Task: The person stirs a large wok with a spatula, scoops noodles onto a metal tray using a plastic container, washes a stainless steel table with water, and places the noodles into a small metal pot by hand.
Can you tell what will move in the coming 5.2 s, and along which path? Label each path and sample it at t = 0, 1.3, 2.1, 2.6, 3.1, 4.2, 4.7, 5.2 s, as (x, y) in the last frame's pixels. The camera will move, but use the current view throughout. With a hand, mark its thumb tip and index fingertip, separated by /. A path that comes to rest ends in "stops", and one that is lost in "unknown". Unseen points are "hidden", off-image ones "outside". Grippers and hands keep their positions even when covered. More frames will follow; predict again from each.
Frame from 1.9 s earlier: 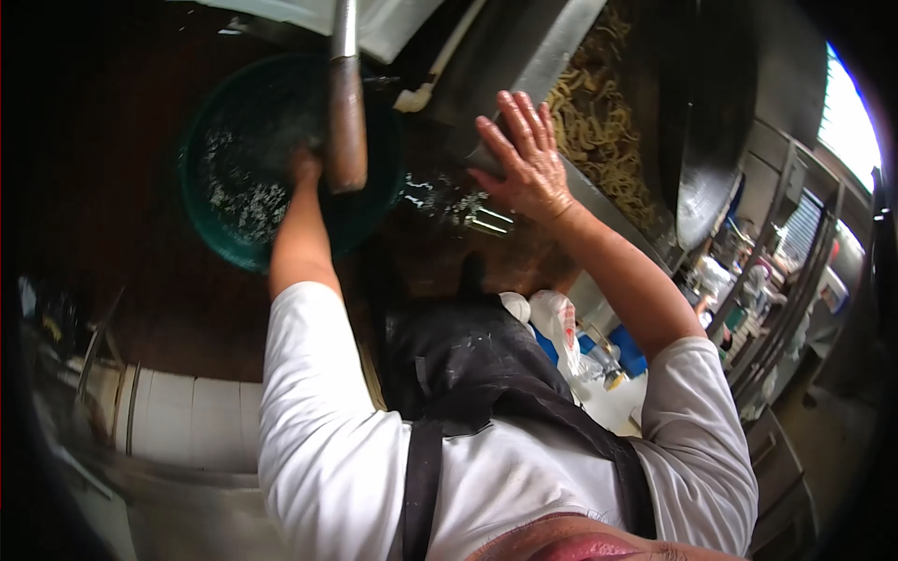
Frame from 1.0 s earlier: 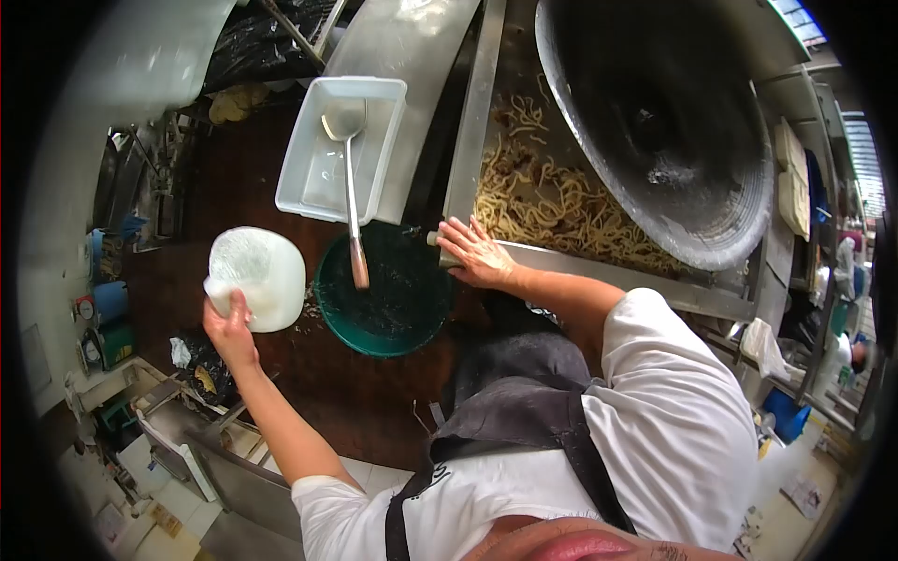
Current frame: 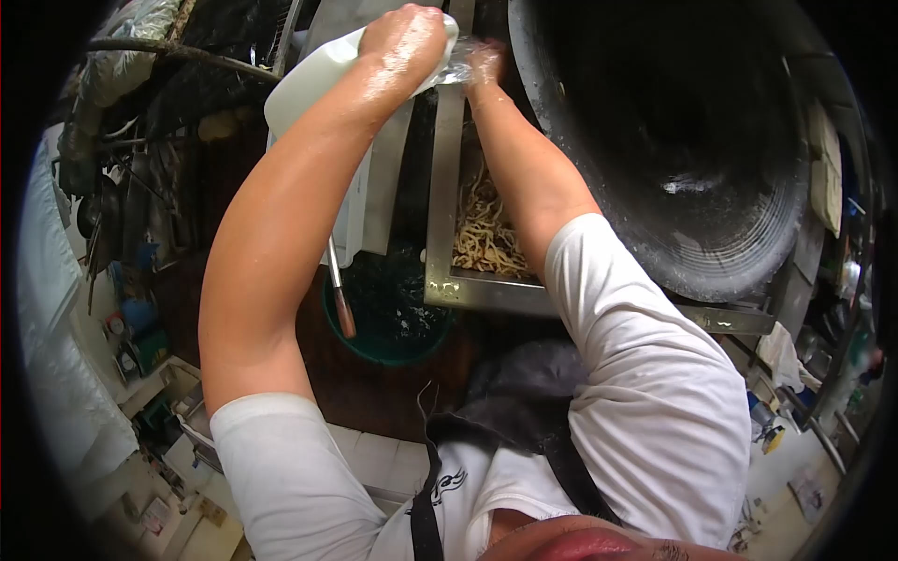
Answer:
white plastic jug scoop: (334, 79) (275, 376) (380, 310) (393, 286) (356, 358) (406, 554) (361, 556) (370, 360)
left hand: (432, 39)/(430, 32) (275, 361)/(264, 367) (392, 281)/(393, 279) (410, 278)/(403, 279) (369, 355)/(365, 353) (427, 522)/(425, 521) (405, 510)/(407, 509) (397, 496)/(397, 510)
right hand: (464, 41)/(461, 40) (438, 297)/(442, 260) (437, 297)/(434, 262) (435, 297)/(432, 263) (431, 309)/(421, 286) outside/(417, 560) outside (370, 377)/(363, 371)

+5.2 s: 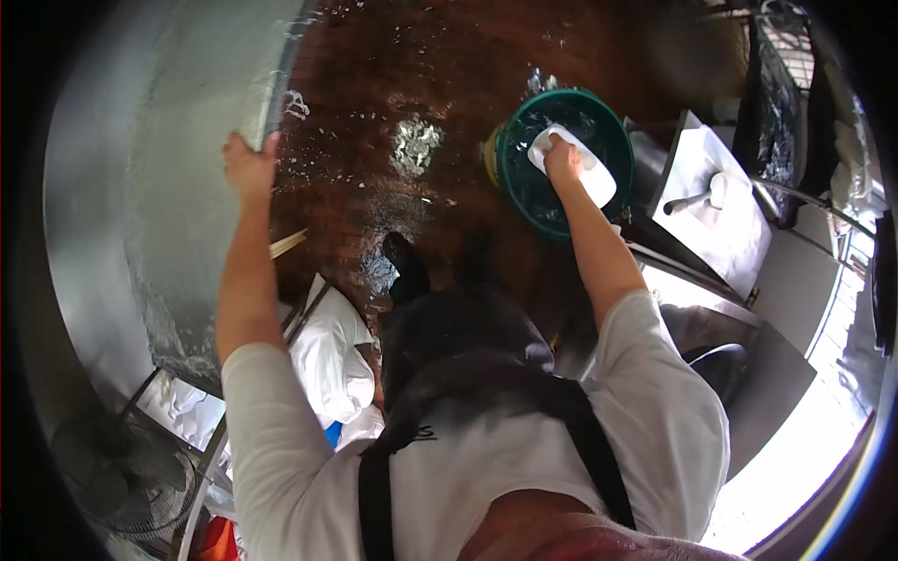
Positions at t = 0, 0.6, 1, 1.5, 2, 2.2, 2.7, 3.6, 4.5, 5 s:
white plastic jug scoop: (578, 167) (566, 179) (527, 162) (533, 165) (442, 188) (253, 237) (119, 183) (573, 184) (527, 157) (532, 148)
left hand: (274, 134)/(233, 133) (276, 132)/(234, 138) (278, 130)/(234, 133) (275, 132)/(236, 141) (239, 153)/(230, 148) (212, 168)/(213, 164) (186, 179)/(194, 180) (261, 145)/(228, 138) (274, 129)/(237, 123) (271, 128)/(232, 122)
right hand: (543, 147)/(548, 138) (533, 165)/(533, 161) (526, 164)/(529, 159) (543, 170)/(544, 162) (452, 186)/(470, 143) (219, 225)/(214, 165) (123, 234)/(126, 224) (552, 160)/(561, 149) (519, 160)/(520, 154) (545, 159)/(549, 154)

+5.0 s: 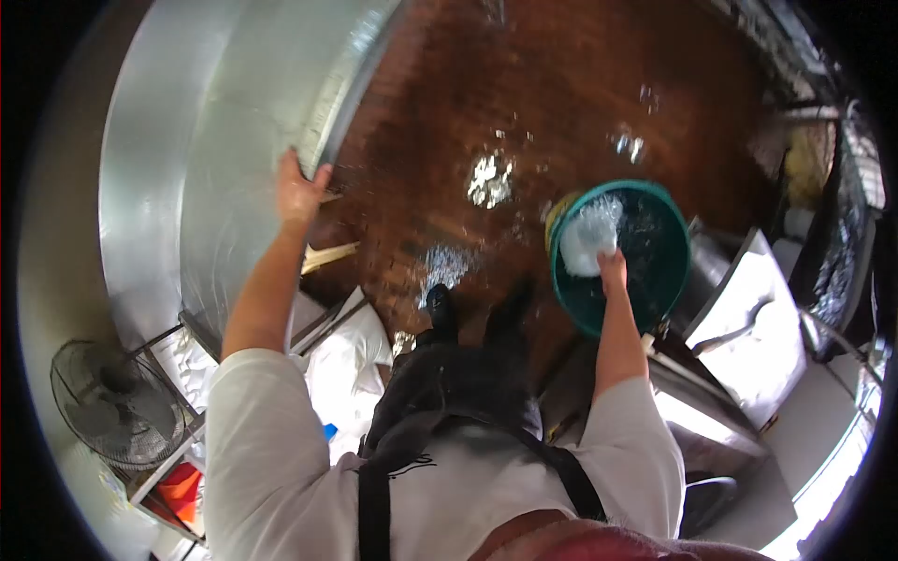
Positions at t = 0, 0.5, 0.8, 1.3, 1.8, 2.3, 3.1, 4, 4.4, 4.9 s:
white plastic jug scoop: (589, 238) (680, 252) (577, 18) hidden hidden hidden hidden outside (426, 16) (618, 276)
left hand: (326, 166)/(291, 149) (315, 156)/(284, 137) (322, 104)/(305, 85) outside unknown
right hand: (598, 255)/(605, 249) (702, 265)/(709, 246) (619, 13)/outside unknown

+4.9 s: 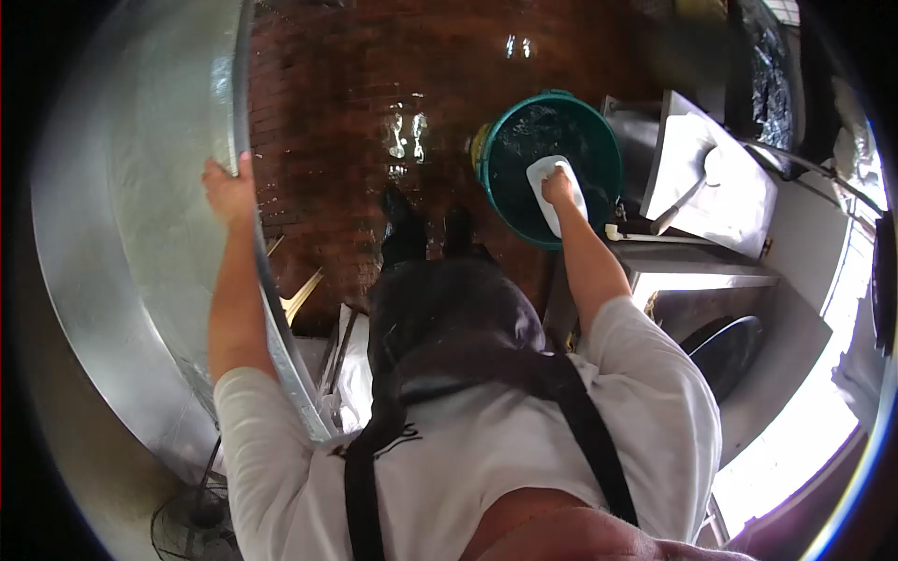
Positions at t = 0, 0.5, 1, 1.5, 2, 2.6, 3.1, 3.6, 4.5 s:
white plastic jug scoop: (556, 192) (544, 178) (527, 148) (554, 165) (170, 383) (120, 435) (123, 383) (91, 283) (566, 261)
left hand: (248, 153)/(208, 158) (251, 151)/(211, 161) (251, 153)/(210, 162) (239, 164)/(207, 168) (126, 321)/(127, 317) (130, 411)/(131, 410) (138, 314)/(137, 312) (173, 277)/(173, 272) (565, 245)/(564, 241)
right hand: (542, 180)/(557, 166) (517, 167)/(525, 158) (521, 155)/(532, 151) (570, 165)/(569, 145) (144, 392)/(119, 372) (111, 455)/(104, 450) (115, 397)/(109, 389) (115, 310)/(116, 300) (607, 307)/(615, 291)

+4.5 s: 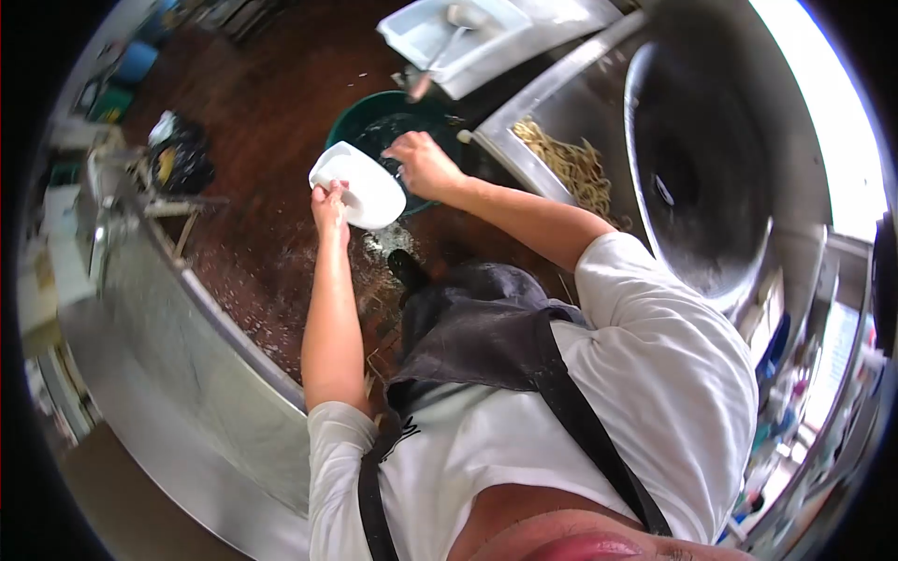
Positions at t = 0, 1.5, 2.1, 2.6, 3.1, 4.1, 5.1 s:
white plastic jug scoop: (359, 185) (611, 82) (602, 101) (671, 149) (722, 221) (718, 233) (597, 137)
left hand: (336, 180)/(340, 179) (605, 72)/(599, 70) (592, 79)/(585, 80) (681, 130)/(660, 134) (746, 214)/(727, 220) (741, 228)/(720, 237) (587, 131)/(568, 133)
right hand: (407, 171)/(388, 158) (589, 207)/(588, 205) (600, 216)/(604, 216) (690, 320)/(697, 324) (672, 321)/(675, 321) (689, 310)/(699, 313) (597, 204)/(604, 203)

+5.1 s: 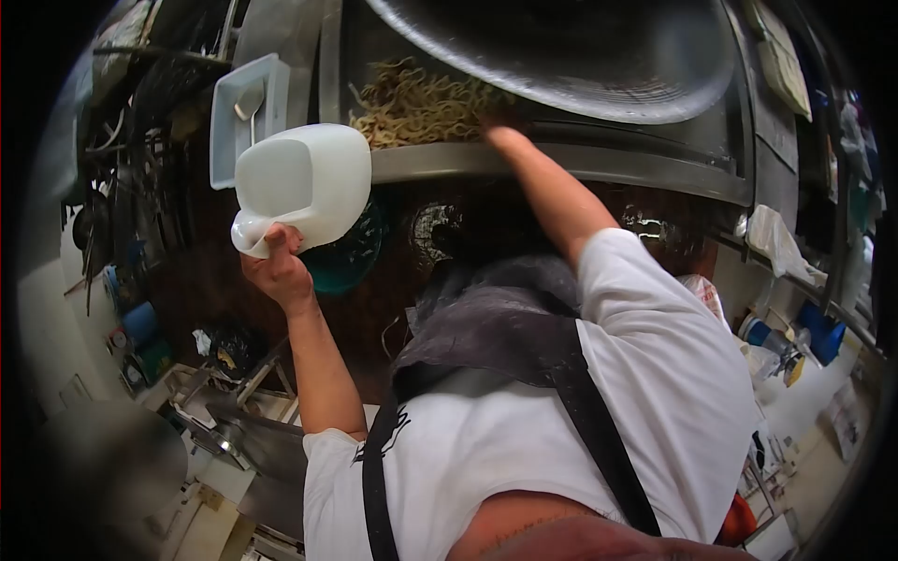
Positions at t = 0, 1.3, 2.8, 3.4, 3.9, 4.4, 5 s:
white plastic jug scoop: (302, 185) (290, 137) (283, 158) (270, 154) (276, 158) (295, 132) (234, 134)
pile of yellow noodles: (424, 109) (366, 95) (392, 99) (389, 122) (377, 107) (403, 86) (381, 114)
left hand: (274, 221)/(279, 227) (308, 143)/(299, 138) (354, 117)/(353, 116) (335, 113)/(330, 112) (295, 140)/(282, 137) (382, 111)/(377, 97) (270, 81)/(256, 74)
right hand: (483, 116)/(494, 104) (347, 92)/(341, 78) (378, 113)/(377, 94) (381, 123)/(376, 96) (383, 126)/(371, 107) (369, 113)/(375, 106) (406, 106)/(400, 96)

